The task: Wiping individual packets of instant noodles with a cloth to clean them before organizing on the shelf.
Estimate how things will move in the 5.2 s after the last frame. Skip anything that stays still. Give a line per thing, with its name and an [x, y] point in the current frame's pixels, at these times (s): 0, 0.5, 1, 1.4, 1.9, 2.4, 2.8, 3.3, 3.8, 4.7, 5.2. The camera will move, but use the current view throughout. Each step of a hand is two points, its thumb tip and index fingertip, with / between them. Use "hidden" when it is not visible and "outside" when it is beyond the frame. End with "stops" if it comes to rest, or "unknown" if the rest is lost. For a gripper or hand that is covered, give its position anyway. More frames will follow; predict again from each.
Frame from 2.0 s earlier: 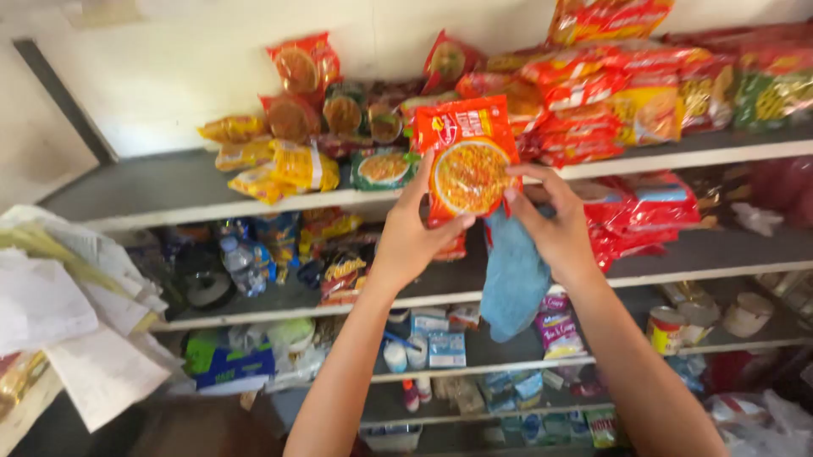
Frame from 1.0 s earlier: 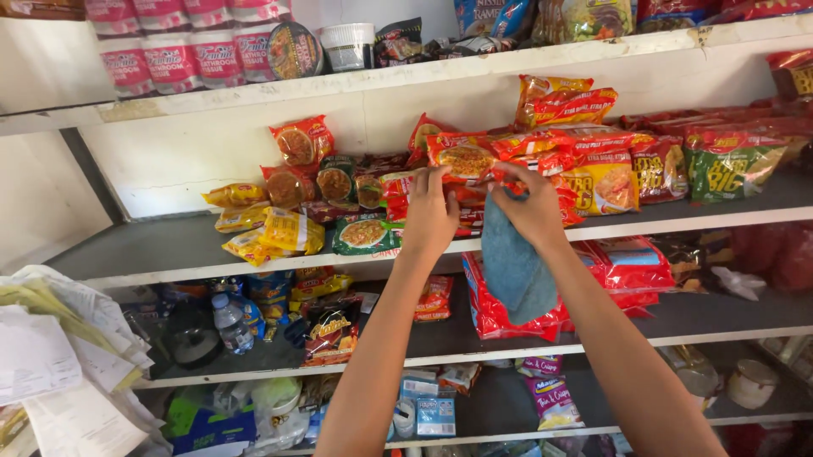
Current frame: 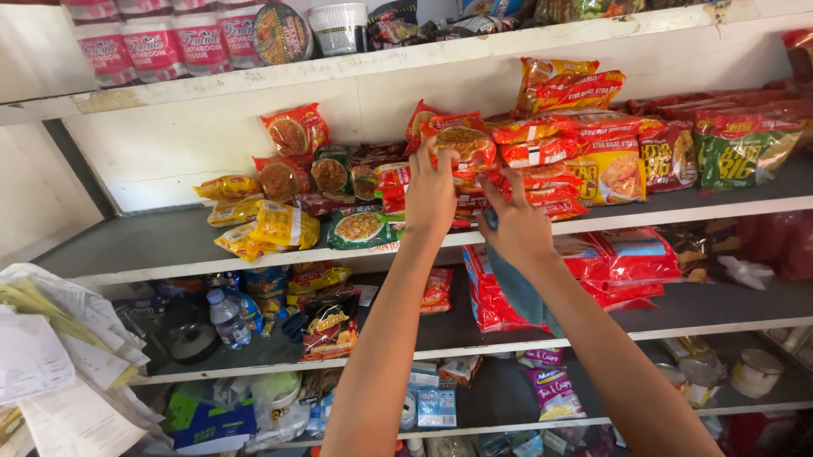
blue cloth: [517, 287] [521, 292] [520, 290] [523, 297] [527, 306] [505, 366] [477, 415] [467, 393] [473, 393] [487, 449] outside
orange instant noodle packet: [436, 286] [436, 286] [436, 286] [436, 286] [436, 286] [436, 286] [436, 286] [436, 286] [380, 296] [322, 369] [354, 366]
orange instant noodle packet: hidden hidden hidden hidden hidden hidden [423, 318] [423, 318] [434, 324] [428, 361] [430, 365]
left hand: [445, 187]/[451, 155] [458, 206]/[462, 150] [473, 229]/[473, 182] [480, 236]/[481, 190] [488, 251]/[490, 205] [461, 315]/[464, 263] [435, 372]/[430, 327] [414, 352]/[402, 326] [428, 340]/[411, 316] [420, 388]/[403, 360] [435, 371]/[412, 340]
right hand: [480, 217]/[481, 178] [478, 228]/[486, 175] [481, 234]/[491, 177] [492, 243]/[491, 180] [500, 251]/[501, 189] [468, 304]/[468, 249] [436, 357]/[438, 317] [457, 335]/[485, 310] [456, 339]/[472, 316] [459, 391]/[489, 340] [446, 400]/[459, 352]

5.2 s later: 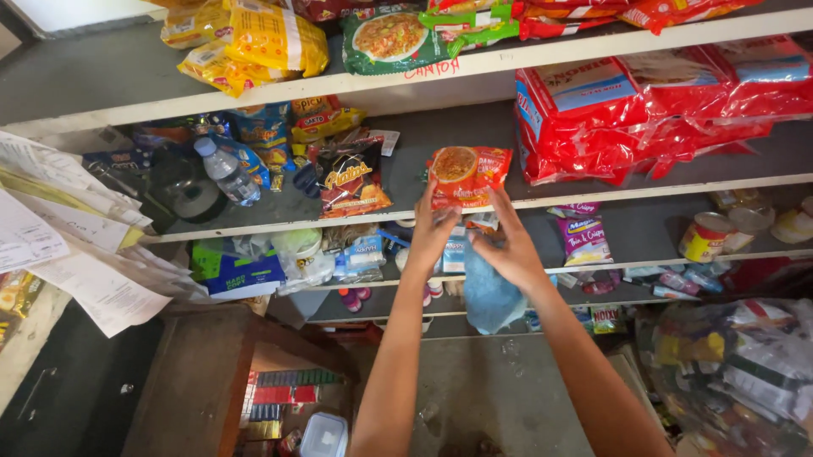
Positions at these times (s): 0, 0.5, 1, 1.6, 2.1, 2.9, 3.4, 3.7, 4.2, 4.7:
blue cloth: [490, 289] [471, 331] [493, 378] [504, 386] [516, 336] [470, 315] [474, 312] [495, 337] [480, 330] [466, 327]
orange instant noodle packet: [469, 173] [428, 232] hidden [427, 311] [421, 316] [460, 299] [464, 298] [451, 296] [448, 294] [440, 304]
left hand: [459, 209]/[433, 178] [445, 216]/[412, 197] [445, 254]/[421, 222] [460, 333]/[425, 254] [462, 311]/[424, 259] [448, 292]/[441, 259] [444, 287]/[439, 256] [428, 282]/[423, 251] [431, 281]/[424, 249] [433, 289]/[433, 259]
right hand: [471, 236]/[489, 189] [459, 301]/[469, 252] [484, 341]/[515, 288] [492, 343]/[492, 294] [518, 295]/[539, 288] [475, 337]/[458, 301] [469, 334]/[459, 299] [499, 327]/[484, 297] [478, 341]/[457, 315] [463, 355]/[445, 330]

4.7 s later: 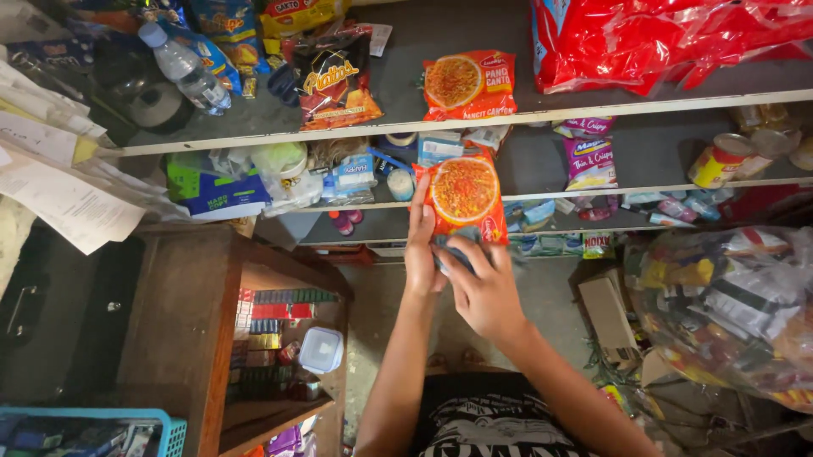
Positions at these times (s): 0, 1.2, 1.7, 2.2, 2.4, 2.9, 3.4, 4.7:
blue cloth: [460, 248] [475, 261] [475, 268] [513, 258] [513, 275] [506, 271] [502, 264] [479, 254]
orange instant noodle packet: [464, 206] [460, 230] [465, 231] [459, 237] [466, 242] [469, 237] [474, 222] [449, 187]
left hand: [426, 206]/[427, 174] [462, 262]/[447, 200] [464, 260]/[448, 205] [450, 237]/[432, 206] [450, 239]/[441, 208] [436, 219]/[442, 223] [464, 245]/[457, 217] [416, 196]/[451, 183]
right hand: [454, 276]/[437, 251] [469, 225]/[467, 212] [460, 236]/[452, 220] [536, 197]/[527, 181] [525, 218]/[512, 205] [507, 215]/[505, 212] [524, 195]/[514, 199] [459, 256]/[452, 240]

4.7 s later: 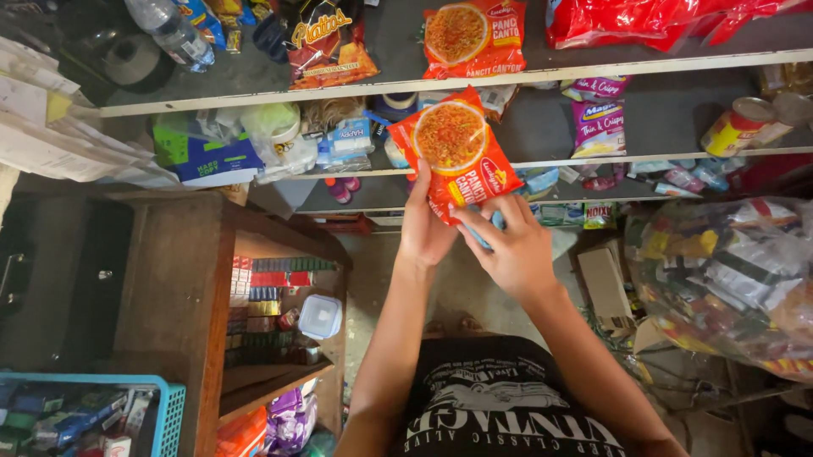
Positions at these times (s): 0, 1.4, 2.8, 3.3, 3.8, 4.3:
blue cloth: [485, 226] [469, 209] [483, 235] [480, 234] [477, 239] [472, 232]
orange instant noodle packet: [455, 152] [472, 159] [478, 175] [475, 181] [486, 188] [493, 194]
left hand: [419, 163]/[456, 149] [432, 174]/[473, 172] [454, 195]/[457, 173] [465, 235]/[448, 163] [471, 239]/[454, 166] [466, 241]/[469, 211]
right hand: [463, 227]/[457, 211] [443, 229]/[442, 217] [466, 189]/[471, 179] [459, 204]/[460, 192] [457, 210]/[458, 201] [453, 204]/[457, 196]

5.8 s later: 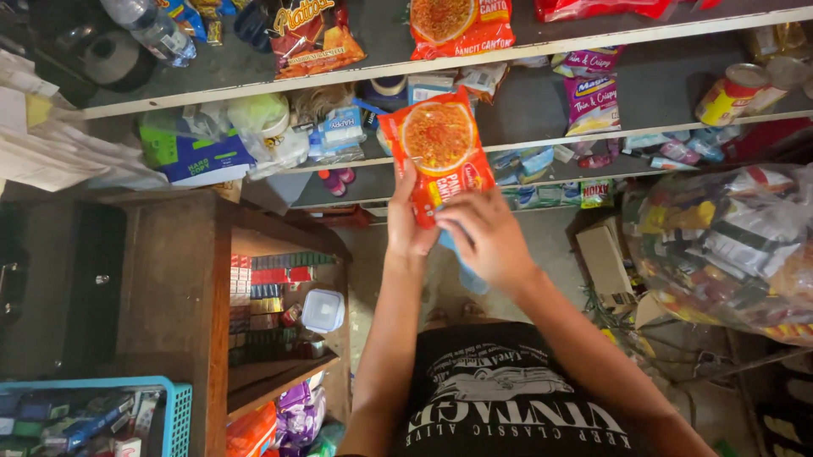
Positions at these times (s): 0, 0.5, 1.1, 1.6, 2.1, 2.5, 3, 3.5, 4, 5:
blue cloth: [465, 260] [472, 240] [508, 209] [472, 207] [490, 201] [482, 208] [486, 203] [476, 215] [465, 213] [460, 226]
orange instant noodle packet: [440, 154] [454, 159] [457, 156] [449, 158] [457, 174] [454, 187] [457, 186] [449, 185] [441, 168] [440, 166]
left hand: [406, 165]/[420, 143] [426, 171]/[428, 142] [424, 167]/[438, 150] [420, 169]/[423, 144] [465, 207]/[438, 148] [469, 226]/[453, 162] [466, 231]/[458, 163] [455, 222]/[435, 159] [434, 192]/[411, 147] [413, 177]/[418, 149]
right hand: [444, 224]/[442, 217] [455, 198]/[459, 191] [435, 217]/[434, 206] [454, 192]/[455, 185] [490, 138]/[495, 133] [473, 145]/[478, 140] [478, 138]/[484, 134] [473, 169]/[477, 162] [454, 179]/[459, 170] [453, 166]/[455, 159]

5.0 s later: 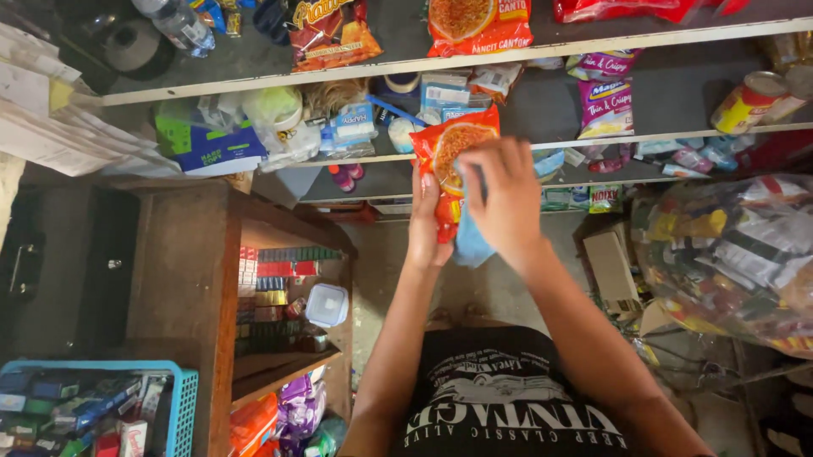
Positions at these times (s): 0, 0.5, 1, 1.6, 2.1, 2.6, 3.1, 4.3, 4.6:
blue cloth: [471, 226] [463, 239] [456, 220] [458, 185] [451, 211] [460, 197] [467, 203] [452, 207] [471, 213]
orange instant noodle packet: [452, 165] [465, 170] [460, 163] [453, 156] [444, 152] [454, 158] [461, 168] [448, 163] [436, 155]
left hand: [426, 175]/[431, 147] [427, 187]/[439, 163] [446, 191]/[472, 179] [424, 169]/[435, 151] [409, 159]/[426, 142] [417, 166]/[432, 146] [463, 206]/[436, 152] [413, 162]/[423, 139] [403, 154]/[413, 131]
right hand: [466, 166]/[469, 159] [440, 191]/[444, 182] [449, 180]/[454, 145] [466, 204]/[437, 179] [457, 248]/[427, 214] [466, 228]/[438, 197] [478, 211]/[444, 183] [460, 241]/[429, 204] [483, 221]/[457, 187]

